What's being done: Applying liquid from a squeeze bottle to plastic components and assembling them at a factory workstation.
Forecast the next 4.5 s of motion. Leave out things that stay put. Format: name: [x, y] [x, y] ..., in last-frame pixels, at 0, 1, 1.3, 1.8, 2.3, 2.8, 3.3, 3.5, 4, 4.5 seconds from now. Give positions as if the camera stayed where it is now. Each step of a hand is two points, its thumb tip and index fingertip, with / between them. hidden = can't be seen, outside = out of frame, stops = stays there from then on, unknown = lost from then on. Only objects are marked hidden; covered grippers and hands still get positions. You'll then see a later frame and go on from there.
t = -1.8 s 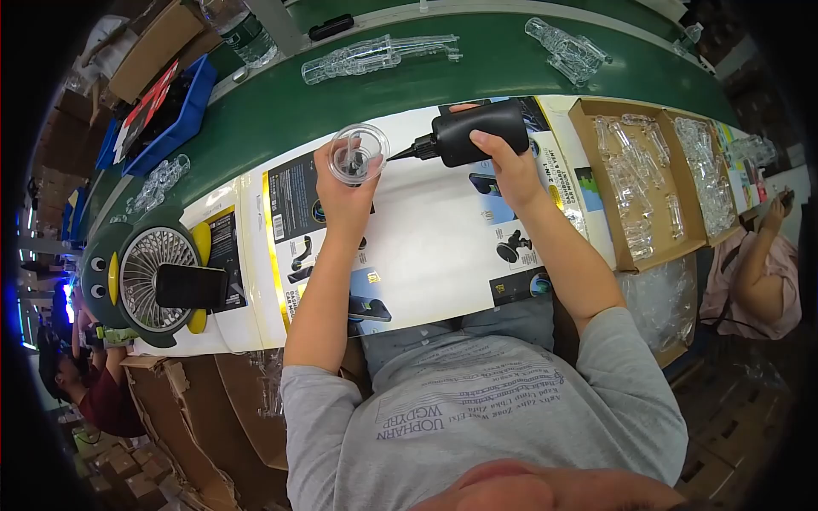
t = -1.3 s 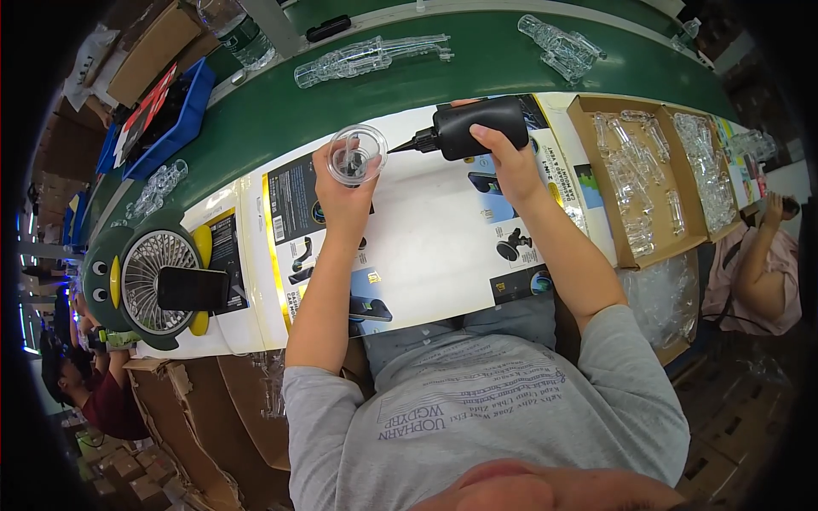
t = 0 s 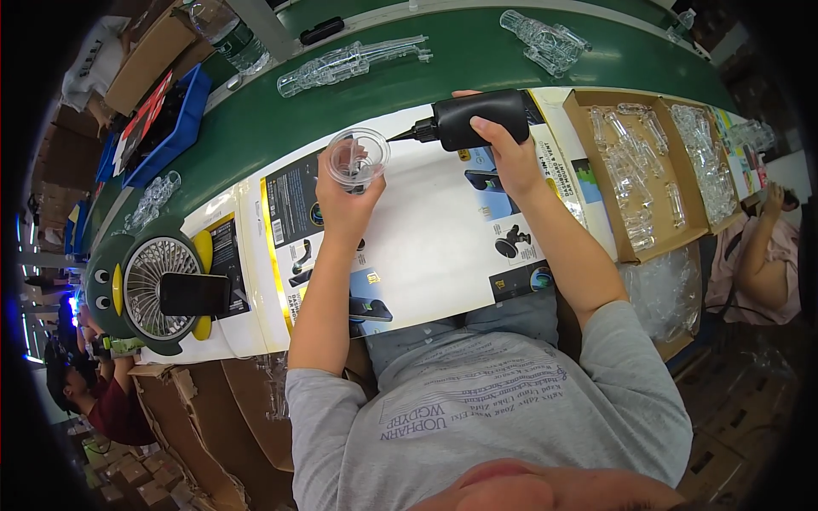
left hand: [384, 170]/[353, 142] [381, 171]/[339, 135] [381, 171]/[335, 143] [380, 176]/[345, 134] [380, 173]/[343, 140] [371, 167]/[342, 135] [366, 164]/[347, 137] [365, 162]/[346, 136] [356, 159]/[341, 135] [350, 161]/[351, 135]

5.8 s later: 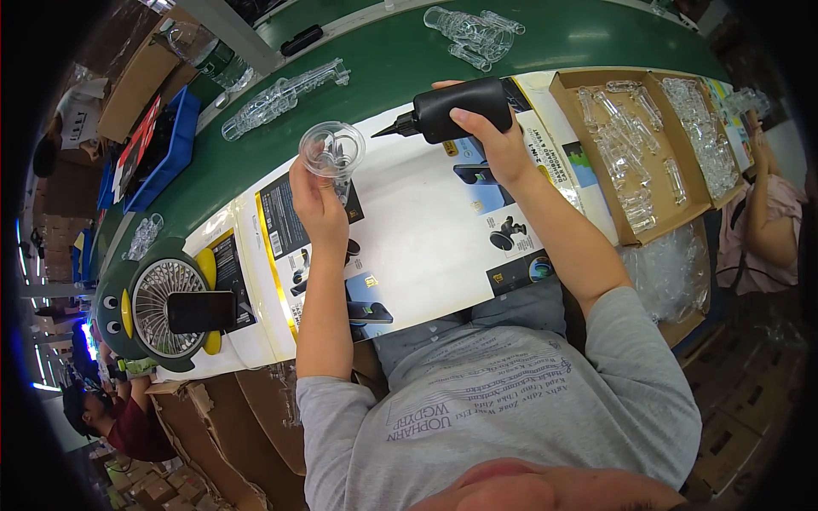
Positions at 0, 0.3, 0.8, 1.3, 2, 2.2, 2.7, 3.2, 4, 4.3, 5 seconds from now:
black squeeze bottle: [458, 111] [462, 109] [460, 114] [464, 107] [418, 143] [421, 148] [415, 155] stops
clear plastic flared tube part: [334, 156] [334, 158] [336, 159] [336, 157] [329, 154] [329, 155] [395, 124] [464, 32] [432, 90] [403, 133] [398, 149]
clear plastic body with side tubes: [474, 36] [474, 36] [474, 36] [474, 36] [474, 36] [474, 36] [474, 36] [474, 36] [360, 114] [341, 136] [309, 163]
left hand: [323, 165]/[319, 145] [326, 164]/[317, 142] [326, 166]/[322, 143] [327, 165]/[320, 142] [322, 163]/[308, 145] [326, 165]/[310, 146] [353, 169]/[336, 148] [318, 153]/[322, 146] [341, 146]/[358, 134] [333, 155]/[352, 143] [284, 158]/[303, 146]
right hand: [456, 114]/[440, 87] [461, 111]/[444, 84] [457, 119]/[438, 92] [460, 110]/[446, 80] [445, 146]/[414, 124] [425, 150]/[411, 117] [409, 153]/[405, 123] [460, 31]/[461, 41] [437, 108]/[427, 94] [413, 156]/[401, 129] [414, 182]/[396, 152]

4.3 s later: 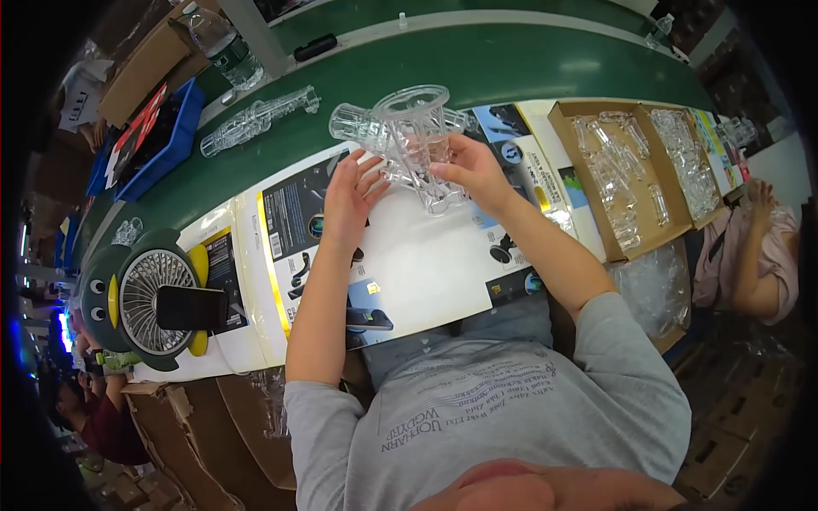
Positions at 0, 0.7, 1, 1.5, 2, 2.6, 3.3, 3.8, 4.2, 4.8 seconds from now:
clear plastic flared tube part: [423, 146] [419, 160] [441, 133] [424, 148] [423, 152] [423, 152] [428, 152] [432, 151] [425, 152] [418, 161]
clear plastic body with side tubes: [381, 135] [342, 159] [313, 157] [315, 157] [323, 158] [323, 158] [326, 157] [319, 163] [309, 172] [273, 184]
left hand: [350, 161]/[366, 153] [300, 159]/[317, 151] [273, 165]/[288, 161] [272, 163]/[288, 158] [279, 163]/[294, 157] [279, 164]/[294, 158] [282, 162]/[298, 152] [296, 158]/[308, 150] [293, 155]/[305, 149] [296, 145]/[290, 127]
right hand: [431, 168]/[420, 142] [433, 191]/[415, 163] [451, 139]/[439, 115] [434, 166]/[431, 131] [432, 168]/[427, 133] [431, 169]/[426, 136] unknown

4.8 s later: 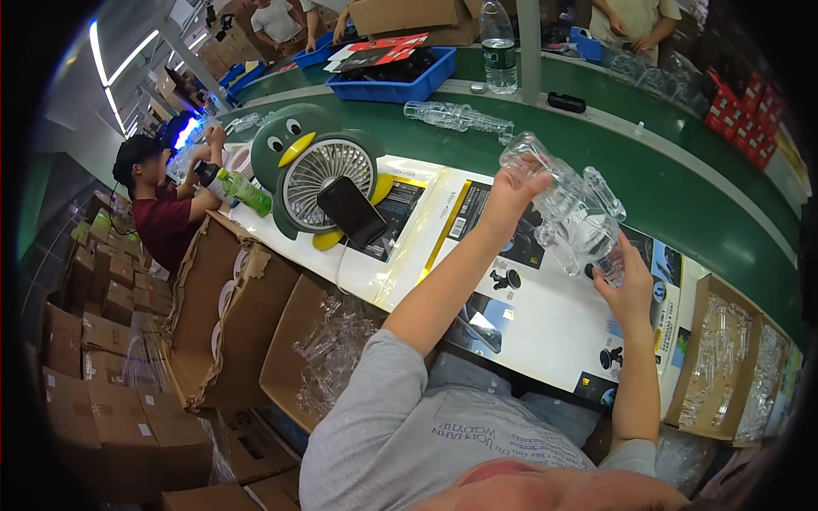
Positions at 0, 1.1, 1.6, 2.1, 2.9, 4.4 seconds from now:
clear plastic flared tube part: [601, 249] [602, 281] [598, 285] [600, 287] [603, 176] [582, 149]
clear plastic body with side tubes: [562, 198] [598, 208] [596, 216] [598, 213] [658, 238] [633, 179]
left hand: [545, 175]/[543, 157] [627, 227]/[626, 154] [626, 234]/[614, 166] [626, 221]/[611, 165] [674, 262]/[702, 206] [454, 305]/[452, 297]
right hand: [600, 273]/[618, 232] [578, 292]/[598, 251] [574, 300]/[591, 257] [575, 301]/[593, 262] [631, 253]/[658, 233] [649, 247]/[649, 247]

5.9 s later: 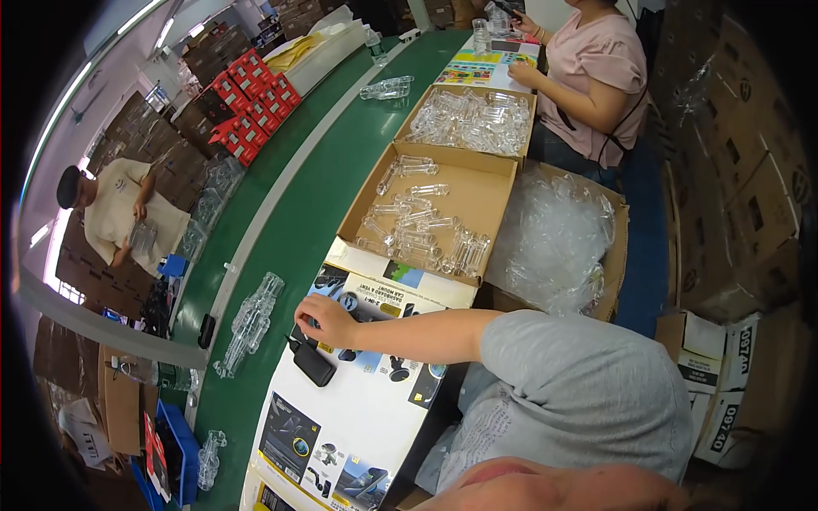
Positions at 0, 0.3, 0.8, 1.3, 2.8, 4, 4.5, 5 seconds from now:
black squeeze bottle: [312, 363] [312, 363] [312, 363] [314, 365] [228, 346] [242, 383] [250, 376] [242, 385]
clear plastic flared tube part: hidden hidden outside [325, 489] [304, 398] [313, 406] stops
left hand: [308, 463]/[300, 462] [319, 462]/[309, 458] outside [340, 501]/outside [325, 389]/[293, 386] [329, 393]/[291, 391] stops
right hand: [301, 323]/[303, 321] [302, 321]/[304, 319] [302, 319]/[302, 317] [318, 347]/[297, 365] [201, 336]/[200, 291] [220, 320]/[231, 355] [218, 309]/[229, 348] [215, 321]/[228, 356]

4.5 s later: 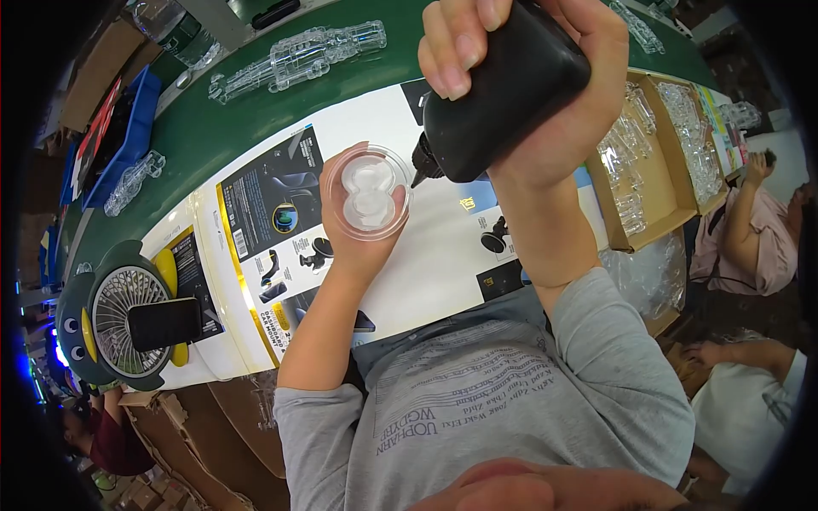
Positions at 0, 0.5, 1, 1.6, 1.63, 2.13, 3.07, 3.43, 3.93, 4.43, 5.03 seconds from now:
black squeeze bottle: [500, 92] [506, 91] [513, 86] [518, 75] [519, 75] [534, 70] [539, 70] [542, 72] [544, 71] [535, 64] [510, 56]
clear plastic flared tube part: [371, 193] [370, 193] [373, 193] [374, 188] [373, 187] [372, 172] [372, 163] [376, 162] [376, 169] [380, 192] [384, 212]
left hand: [401, 192]/[363, 150] [400, 194]/[363, 150] [402, 194]/[368, 151] [403, 198]/[352, 156] [403, 198]/[355, 155] [395, 186]/[349, 145] [374, 181]/[345, 138] [371, 175]/[345, 131] [367, 179]/[350, 140] [366, 193]/[361, 151] [369, 207]/[375, 170]
right hand: outside/[496, 6] outside/[520, 15] outside/[495, 0] outside outside outside outside outside outside outside outside

